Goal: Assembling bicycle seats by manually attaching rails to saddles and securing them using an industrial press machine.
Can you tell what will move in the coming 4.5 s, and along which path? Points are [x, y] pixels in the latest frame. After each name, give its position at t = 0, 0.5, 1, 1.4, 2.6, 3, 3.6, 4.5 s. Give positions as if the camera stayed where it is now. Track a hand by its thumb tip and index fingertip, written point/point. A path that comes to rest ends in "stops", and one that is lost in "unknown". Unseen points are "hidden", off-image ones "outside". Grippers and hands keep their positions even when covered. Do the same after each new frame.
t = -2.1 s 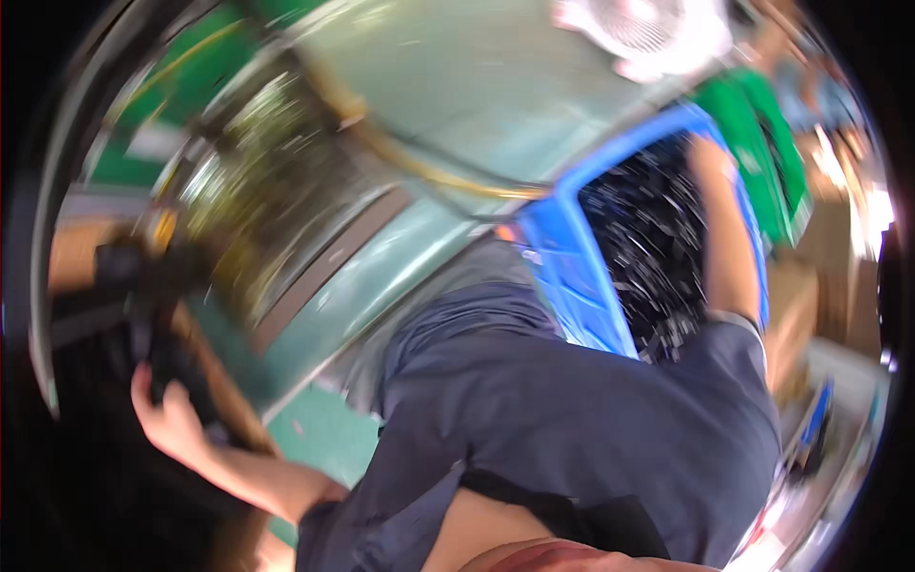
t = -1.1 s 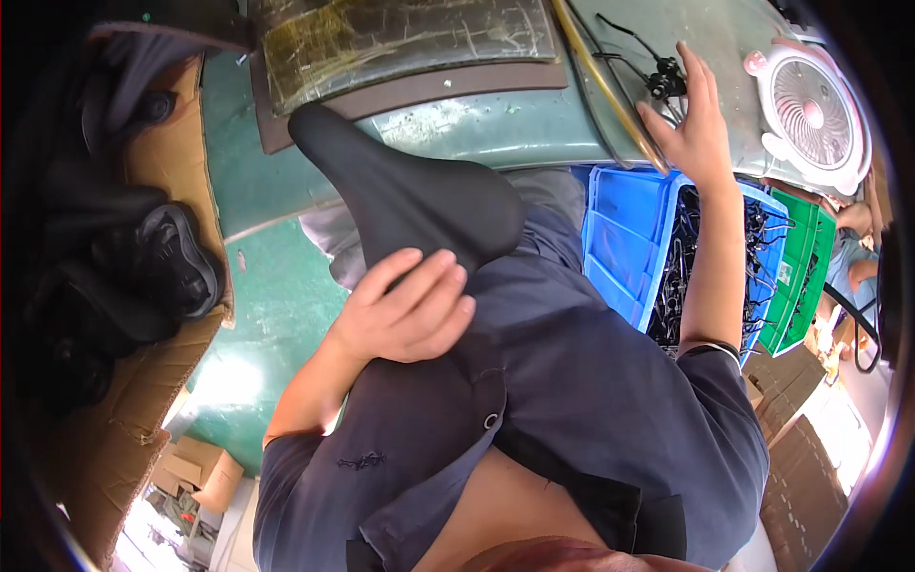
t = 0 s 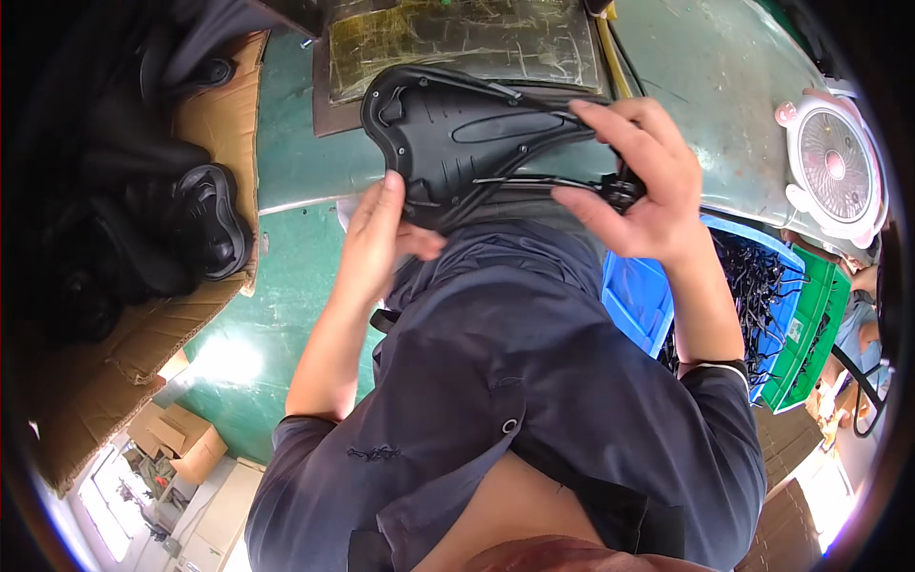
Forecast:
black bicycle saddle: [465, 140] [465, 154] [472, 152] [474, 122] [468, 14] [752, 106] hidden hidden
black bicycle saddle: [207, 31] [207, 31] [207, 31] [207, 31] [207, 31] [207, 31] [224, 7] [306, 91]
black metal saddle rail with clamp: [608, 172] [527, 172] [511, 171] [490, 85] outside [706, 60] hidden hidden
left hand: [395, 178]/[413, 177] [413, 83]/[421, 70] [405, 87]/[418, 80] [429, 109]/[426, 79] [422, 16]/outside [402, 32]/[408, 1] [213, 46]/[197, 12] [304, 163]/[228, 143]
right hand: [565, 187]/[579, 105] [496, 194]/[494, 124] [483, 196]/[463, 130] [498, 130]/[445, 54] outside [672, 100]/[679, 79] [748, 172]/[770, 158] [714, 315]/[723, 316]

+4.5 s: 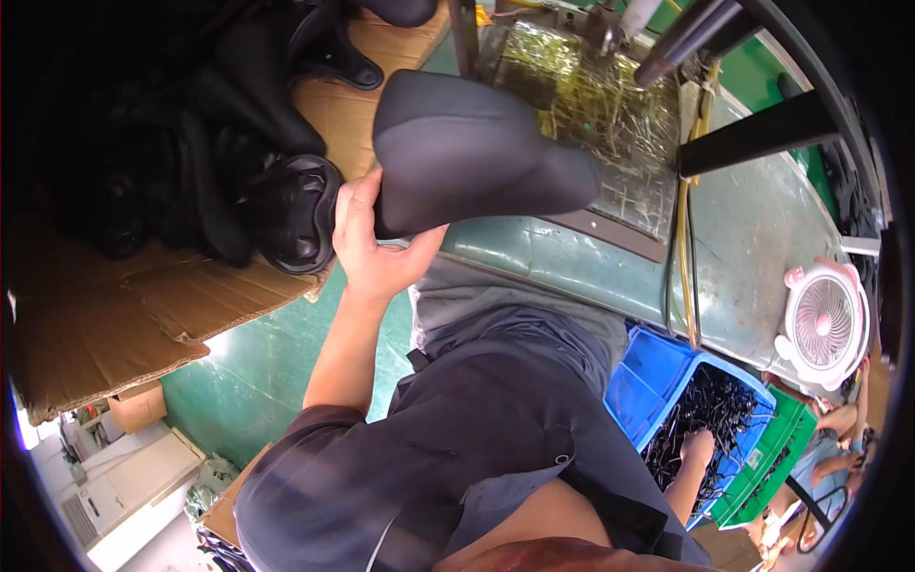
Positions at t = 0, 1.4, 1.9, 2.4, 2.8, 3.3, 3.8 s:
black bicycle saddle: [465, 154] [547, 208] [568, 226] [559, 231] [560, 227] [569, 240] [579, 249]
black metal saddle rail with clamp: hidden [813, 375] [751, 255] [747, 249] [743, 298] [756, 305] [622, 276]
black metal saddle rail with clamp: hidden [811, 361] [750, 242] stops
left hand: [431, 213]/[382, 162] [589, 246]/[608, 259] [521, 176]/[526, 122] [533, 185]/[541, 142] [529, 185]/[520, 144] [551, 197]/[537, 162] [527, 171]/[542, 159]
right hand: [684, 435]/[692, 437] [801, 409]/[803, 404] [749, 282]/[750, 281] [758, 253]/[759, 248] [717, 306]/[717, 297] [731, 306]/[751, 271] [593, 289]/[611, 236]

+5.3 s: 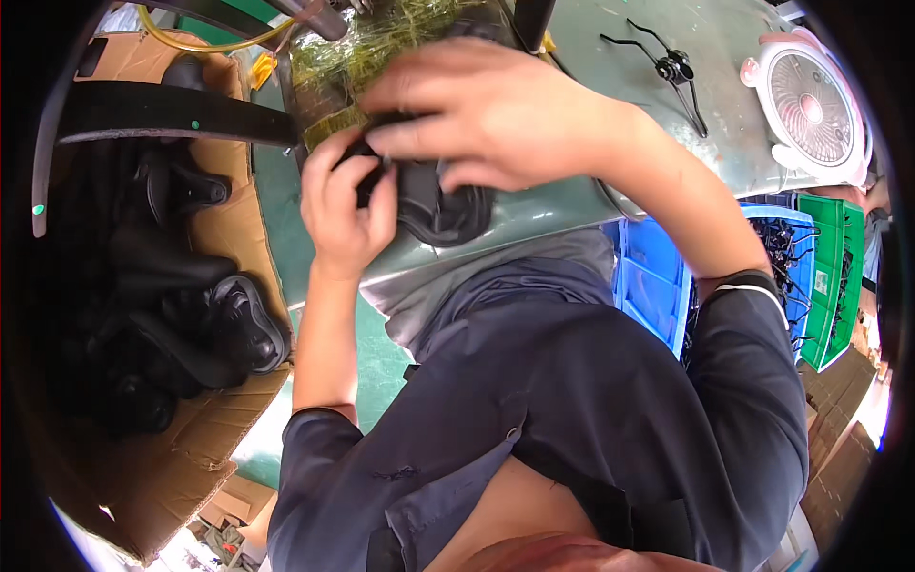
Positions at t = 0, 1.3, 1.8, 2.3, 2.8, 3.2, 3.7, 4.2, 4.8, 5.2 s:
black bicycle saddle: [436, 164] [398, 108] [708, 34] hidden hidden hidden hidden hidden hidden hidden
black bicycle saddle: [236, 322] [236, 322] [236, 322] [237, 308] [316, 239] [350, 215] [418, 201] [428, 226] [432, 227] [423, 151]
black metal saddle rail with clamp: [417, 126] [376, 58] [654, 23] hidden hidden hidden hidden hidden hidden hidden
black metal saddle rail with clamp: [673, 67] [673, 67] [666, 56] [660, 48] [677, 55] [716, 98] [535, 204] [492, 223] [473, 222] [403, 105]
left hand: [402, 175]/[381, 156] [372, 109]/[340, 82] [326, 233]/[271, 212] [278, 314]/[258, 321] [252, 302]/[265, 264] [350, 266]/[311, 251] [354, 187]/[338, 168] [347, 184]/[357, 173] [360, 180]/[373, 171] [391, 166]/[374, 161]
right hand: [454, 184]/[396, 123] [429, 79]/[441, 35] [637, 66]/[643, 50] [638, 50]/[660, 26] [652, 62]/[671, 43] [678, 94]/[689, 63] [505, 233]/[466, 172] [471, 254]/[429, 208] [461, 247]/[413, 213] [446, 146]/[416, 78]

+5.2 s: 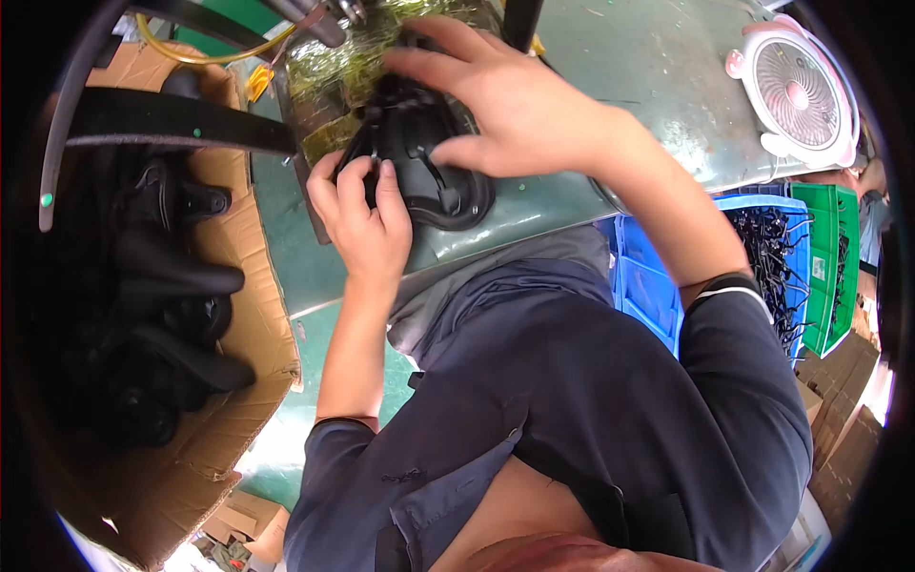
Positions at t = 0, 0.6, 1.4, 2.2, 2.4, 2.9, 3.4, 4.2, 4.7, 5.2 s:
black bicycle saddle: [422, 150] [397, 95] [598, 175] hidden hidden hidden hidden hidden hidden hidden
black bicycle saddle: [162, 267] [162, 267] [162, 267] [197, 257] [298, 236] [323, 215] [359, 226] [423, 213] [445, 208] [454, 221]
black metal saddle rail with clamp: [400, 107] [385, 41] [554, 88] hidden hidden hidden hidden hidden hidden hidden
black metal saddle rail with clamp: hidden hidden hidden hidden hidden [781, 243] [661, 79] [668, 86] [688, 104] [540, 225]
left hand: [389, 167]/[373, 163] [382, 95]/[369, 104] [446, 160]/[432, 115] [212, 277]/[222, 247] [319, 227]/[335, 198] [255, 218]/[227, 197] [314, 233]/[267, 219] [394, 190]/[353, 163] [407, 181]/[378, 159] [369, 185]/[378, 169]
right hand: [443, 145]/[413, 80] [396, 82]/[414, 46] [581, 94]/[568, 65] [757, 188]/[770, 184] [712, 245]/[725, 249] [781, 249]/[774, 271] [702, 135]/[699, 137] [671, 99]/[666, 65] [671, 113]/[671, 69] [520, 250]/[499, 183]

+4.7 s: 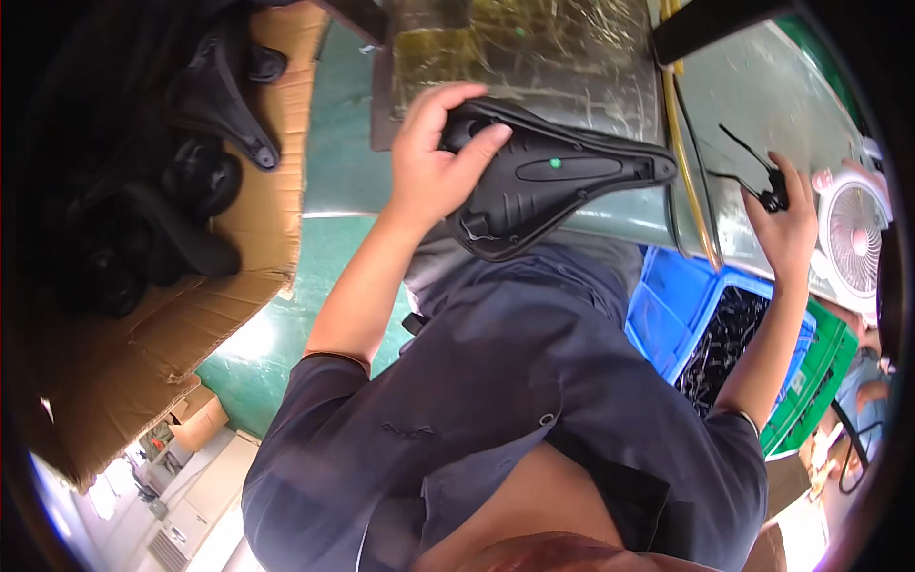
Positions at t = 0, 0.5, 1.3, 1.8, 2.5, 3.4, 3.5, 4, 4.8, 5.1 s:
black bicycle saddle: [532, 174] [542, 190] [540, 195] [559, 185] [593, 161] [560, 40] [548, 44] [804, 159] hidden hidden
black bicycle saddle: [219, 97] [219, 97] [219, 97] [219, 97] [219, 97] [219, 97] [219, 97] [219, 97] [337, 202] [368, 207]
black metal saddle rail with clamp: [773, 190] [620, 235] [578, 226] [573, 225] [542, 94] outside outside [751, 121] hidden hidden
left hand: [499, 129]/[477, 93] [455, 115]/[471, 104] [464, 112]/[479, 105] [462, 118]/[478, 110] [493, 125]/[491, 94] [510, 31]/[478, 8] [502, 42]/[471, 8] [369, 72]/[345, 58] [317, 264]/[375, 154] [328, 278]/[437, 181]
right hand: [754, 189]/[774, 153] [587, 248]/[602, 178] [546, 241]/[544, 182] [544, 245]/[543, 184] [574, 148]/[551, 78] [530, 29]/outside [536, 38]/[580, 2] [727, 160]/[743, 147] [758, 326]/[776, 340] [725, 351]/[741, 360]

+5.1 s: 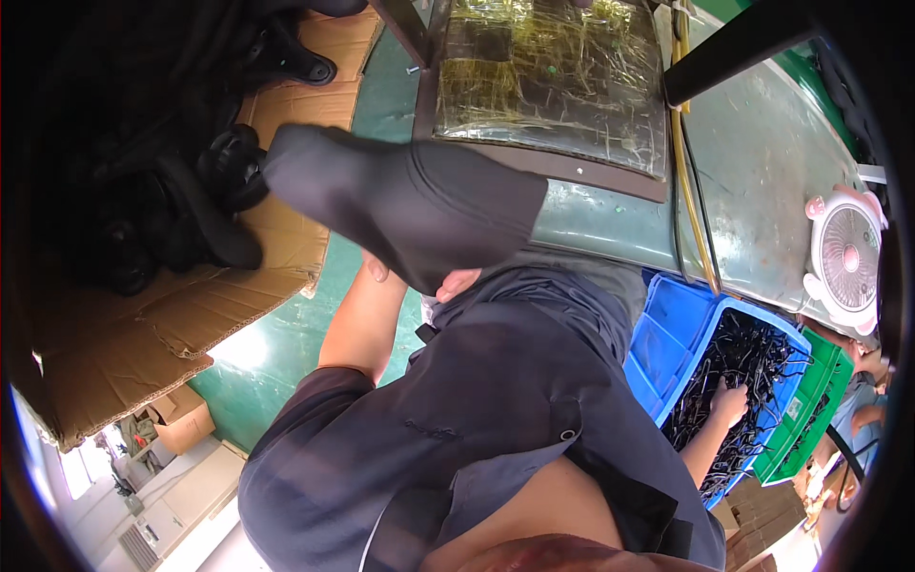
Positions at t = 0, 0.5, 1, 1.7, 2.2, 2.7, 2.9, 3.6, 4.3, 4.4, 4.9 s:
black bicycle saddle: [412, 203] [407, 141] [578, 161] [567, 203] [560, 220] [562, 218] [587, 206] [566, 72] [614, 152] [693, 232] hidden
black metal saddle rail with clamp: hidden [803, 387] [767, 197] [659, 244] [601, 249] [582, 232] [588, 186] [557, 22] [618, 101] [695, 159] hidden
left hand: [365, 265]/[479, 186] [425, 214]/[378, 155] [565, 294]/[607, 249] [533, 158]/[530, 132] [506, 141]/[515, 135] [512, 150]/[521, 143] [546, 182]/[550, 152] [546, 59]/[528, 62] [583, 127]/[583, 94] [618, 164]/[627, 133] [352, 40]/[294, 52]
right hand: [721, 381]/[737, 390] [815, 376]/[807, 375] [769, 241]/[777, 238] [632, 252]/[647, 190] [575, 263]/[577, 203] [567, 250]/[560, 202] [593, 225]/[576, 181] [569, 64]/[600, 37] [666, 149]/[673, 93] [683, 168]/[694, 133] [793, 130]/[800, 122]

